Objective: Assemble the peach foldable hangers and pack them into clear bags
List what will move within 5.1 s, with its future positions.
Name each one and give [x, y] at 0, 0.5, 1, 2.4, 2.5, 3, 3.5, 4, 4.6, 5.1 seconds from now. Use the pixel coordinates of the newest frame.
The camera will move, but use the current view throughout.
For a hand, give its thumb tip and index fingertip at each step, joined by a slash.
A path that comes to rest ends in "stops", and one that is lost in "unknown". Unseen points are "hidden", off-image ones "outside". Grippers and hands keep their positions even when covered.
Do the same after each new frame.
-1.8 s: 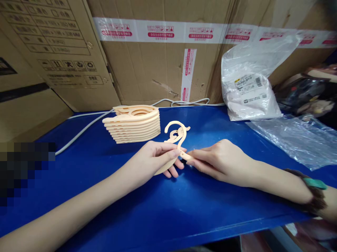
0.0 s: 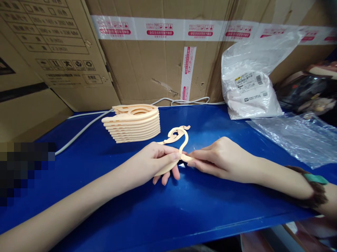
peach foldable hanger with hook: [180, 154] [179, 157] [178, 153] [199, 141] [199, 141] [201, 138] [201, 135] [201, 137] [198, 142] [197, 144]
small curved peach hanger clip: [181, 132] [181, 132] [181, 132] [181, 132] [181, 132] [177, 132] [175, 134] [175, 139] [171, 153] [171, 152]
left hand: [187, 156]/[186, 170] [184, 163]/[167, 172] [180, 159]/[170, 169] [179, 156]/[178, 155] [178, 155]/[177, 155] [178, 155]/[177, 145] [175, 153]/[177, 138] [176, 156]/[170, 145] [175, 156]/[173, 144] [176, 156]/[176, 146]
right hand: [191, 164]/[195, 168] [193, 160]/[198, 151] [200, 148]/[196, 146] [201, 136]/[202, 137] [202, 135]/[201, 137] [205, 133]/[200, 134] [207, 132]/[201, 134] [207, 132]/[200, 135] [203, 136]/[196, 138] [199, 138]/[194, 139]

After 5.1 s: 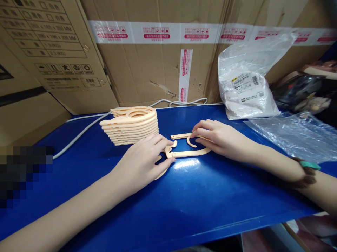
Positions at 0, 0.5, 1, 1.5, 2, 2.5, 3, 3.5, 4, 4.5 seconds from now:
peach foldable hanger with hook: [195, 145] [190, 145] [193, 142] [199, 139] [200, 139] [199, 140] [199, 137] [199, 137] [198, 141] [196, 145]
small curved peach hanger clip: [168, 154] [174, 155] [168, 143] [168, 147] [168, 148] [169, 150] [171, 153] [172, 153] [173, 158] hidden
left hand: [173, 157]/[174, 147] [172, 156]/[180, 153] [164, 146]/[170, 142] [172, 148]/[164, 158] [170, 149]/[167, 156] [170, 153]/[165, 161] [171, 155]/[167, 164] [172, 155]/[167, 165] [180, 163]/[166, 161] [177, 163]/[165, 161]
right hand: [197, 139]/[192, 140] [190, 157]/[191, 156] [191, 155]/[194, 157] [195, 157]/[197, 160] [192, 162]/[190, 157] [188, 161]/[184, 155] [190, 158]/[183, 150] [190, 159]/[183, 151] [190, 162]/[182, 155] [190, 164]/[181, 158]

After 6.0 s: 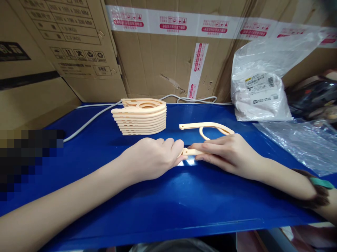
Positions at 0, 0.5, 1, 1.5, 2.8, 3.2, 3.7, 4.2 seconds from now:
peach foldable hanger with hook: [206, 137] [205, 140] [207, 138] [206, 138] [205, 140] [203, 138] [199, 138] [199, 143]
small curved peach hanger clip: [182, 153] [182, 154] [179, 152] [180, 154] [177, 159] [175, 153] [172, 150] [173, 157]
left hand: [186, 154]/[171, 156] [185, 156]/[171, 155] [183, 155]/[171, 159] [182, 157]/[172, 157] [182, 158]/[172, 161] [180, 153]/[169, 157] [177, 149]/[169, 152] [177, 158]/[169, 161]
right hand: [200, 157]/[189, 150] [199, 159]/[189, 152] [198, 157]/[190, 150] [199, 158]/[188, 151] [199, 160]/[187, 153] [201, 157]/[195, 148] [205, 137]/[200, 136] [204, 137]/[198, 137]

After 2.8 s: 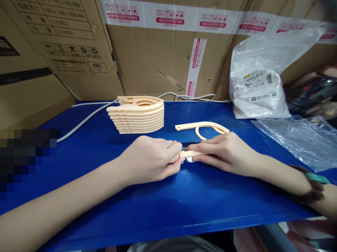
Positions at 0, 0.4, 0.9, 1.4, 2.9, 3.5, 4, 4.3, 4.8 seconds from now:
peach foldable hanger with hook: [203, 138] [201, 136] [197, 136] [198, 141] [202, 139] [204, 142] [203, 142] [203, 144] [202, 150]
small curved peach hanger clip: [175, 157] [173, 151] [169, 148] [171, 156] [185, 140] [188, 147] [190, 149] [193, 155] [191, 156]
left hand: [180, 156]/[170, 159] [178, 151]/[167, 156] [175, 147]/[167, 151] [175, 156]/[167, 160] [171, 147]/[180, 152] [181, 152]/[186, 149] [183, 161]/[189, 151] [182, 164]/[192, 156] [180, 153]/[189, 148]
right hand: [197, 158]/[185, 152] [199, 155]/[193, 146] [203, 134]/[198, 134] [202, 135]/[196, 135] [205, 133]/[198, 130] [204, 134]/[198, 130] [203, 135]/[197, 130] [202, 139]/[201, 135] [207, 154]/[204, 152]

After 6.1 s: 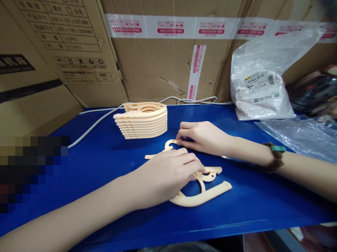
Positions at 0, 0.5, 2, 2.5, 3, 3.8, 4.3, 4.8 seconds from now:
peach foldable hanger with hook: [196, 187] [177, 167] [179, 146] stops
small curved peach hanger clip: [207, 177] [185, 148] hidden hidden hidden hidden hidden hidden
small curved peach hanger clip: [168, 146] [226, 129] [201, 143] [199, 141] [202, 142] [205, 143] stops
left hand: [197, 175]/[200, 175] [174, 150]/[177, 152] [188, 159]/[190, 159] [189, 158]/[183, 165] stops
right hand: [179, 142]/[180, 142] [226, 107]/[229, 114] [203, 146]/[205, 155] [202, 145]/[204, 154] unknown

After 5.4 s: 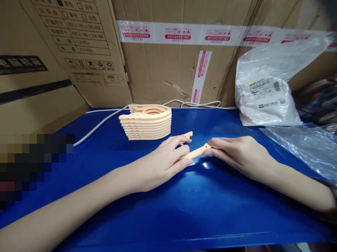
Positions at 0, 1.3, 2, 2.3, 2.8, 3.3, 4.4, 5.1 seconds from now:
peach foldable hanger with hook: [185, 148] [186, 150] [186, 152] [186, 151] [187, 154] [185, 160] [184, 160] [187, 161]
small curved peach hanger clip: [211, 146] [216, 152] [219, 154] [219, 156] [220, 159] [229, 168] [212, 155] [213, 171]
left hand: [194, 160]/[191, 167] [194, 161]/[187, 171] [194, 162]/[185, 171] [194, 164]/[186, 171] [193, 166]/[187, 173] [200, 187]/[197, 161] [194, 171]/[197, 156] [196, 176]/[196, 149]
right hand: [208, 152]/[212, 155] [208, 155]/[203, 150] [206, 157]/[207, 156] [206, 159]/[211, 161] [206, 164]/[219, 167] [215, 193]/[231, 179] [206, 175]/[212, 163] [213, 187]/[203, 174]

